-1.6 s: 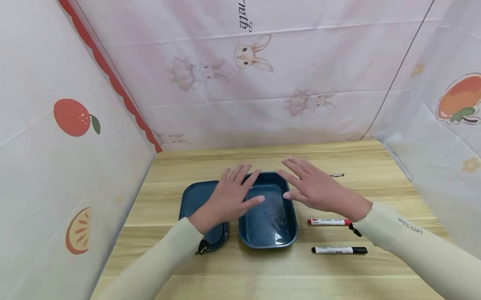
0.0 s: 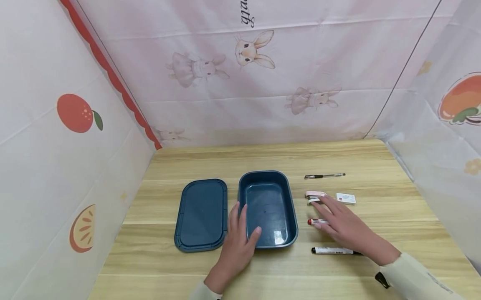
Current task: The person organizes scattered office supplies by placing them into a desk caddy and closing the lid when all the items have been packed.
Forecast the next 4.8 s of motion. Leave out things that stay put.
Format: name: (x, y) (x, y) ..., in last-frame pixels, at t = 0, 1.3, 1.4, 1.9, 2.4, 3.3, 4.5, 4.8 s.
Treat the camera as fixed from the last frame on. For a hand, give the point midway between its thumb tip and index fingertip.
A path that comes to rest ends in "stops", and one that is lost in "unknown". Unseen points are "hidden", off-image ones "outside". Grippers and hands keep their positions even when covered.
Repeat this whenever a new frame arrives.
red-capped white marker: (330, 222) (330, 221) (330, 222) (331, 220) (326, 202) (290, 188) (270, 185) (268, 187)
left hand: (250, 216) (257, 225) stops
right hand: (311, 213) (335, 223) (336, 224) (339, 222) (335, 206) (298, 189) (275, 184) (271, 185)

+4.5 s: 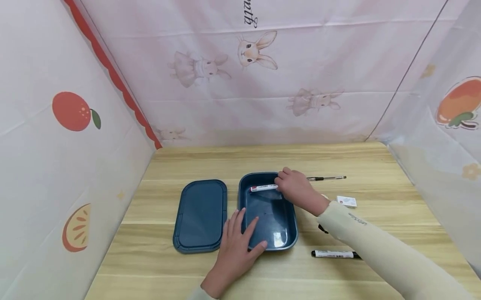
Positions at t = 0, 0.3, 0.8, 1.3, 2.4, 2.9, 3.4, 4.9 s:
red-capped white marker: (271, 187) (268, 188) (265, 188) (264, 189) stops
right hand: (275, 186) (271, 187) (269, 186) (269, 185) (263, 190) (266, 188) (278, 187) (318, 200)

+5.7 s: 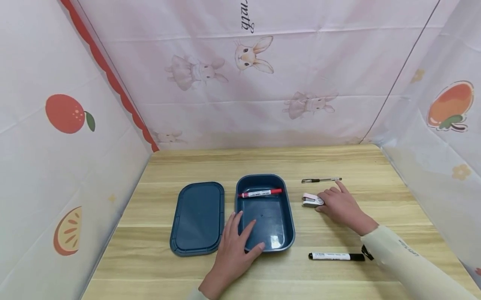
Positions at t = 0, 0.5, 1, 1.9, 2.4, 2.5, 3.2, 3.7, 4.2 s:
small pale pink stapler: (313, 200) (314, 200) (313, 198) (303, 190) (282, 191) (278, 192) (264, 197) (260, 202) (256, 204)
right hand: (314, 203) (314, 203) (314, 200) (302, 193) (283, 195) (279, 196) (266, 201) (261, 204) (257, 206)

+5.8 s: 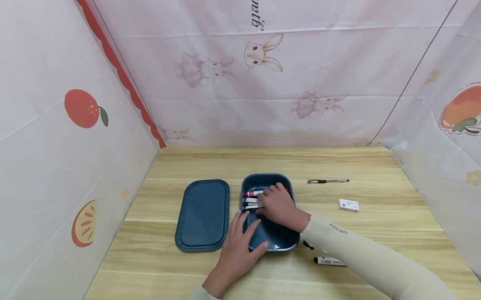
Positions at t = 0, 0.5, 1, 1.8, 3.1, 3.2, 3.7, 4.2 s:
right hand: (255, 204) (260, 194) (277, 184) (311, 178) (334, 183) stops

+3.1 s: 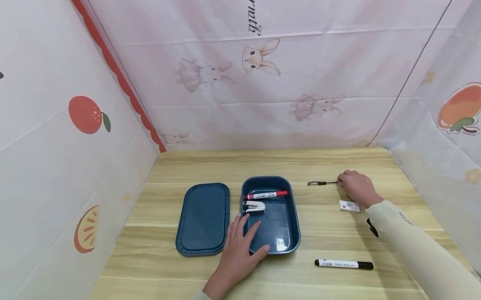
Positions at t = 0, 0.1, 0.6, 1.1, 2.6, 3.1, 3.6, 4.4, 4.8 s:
black gel pen: (328, 182) (328, 182) (327, 182) (325, 178) (280, 204) (272, 213) (269, 215) stops
right hand: (334, 184) (334, 185) (335, 187) (333, 184) (291, 204) (283, 212) (278, 212) stops

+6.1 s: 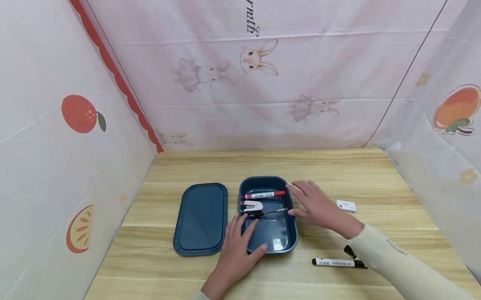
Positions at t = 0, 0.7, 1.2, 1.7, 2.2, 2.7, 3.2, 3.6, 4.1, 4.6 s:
white eraser: (346, 206) (346, 206) (346, 206) (346, 206) (346, 207) (346, 207) (345, 207) (343, 206) (332, 203) (323, 198)
right hand: (284, 198) (316, 199) (332, 202) (343, 208) (346, 209) (345, 208) (344, 209) (343, 207) (333, 204) (324, 200)

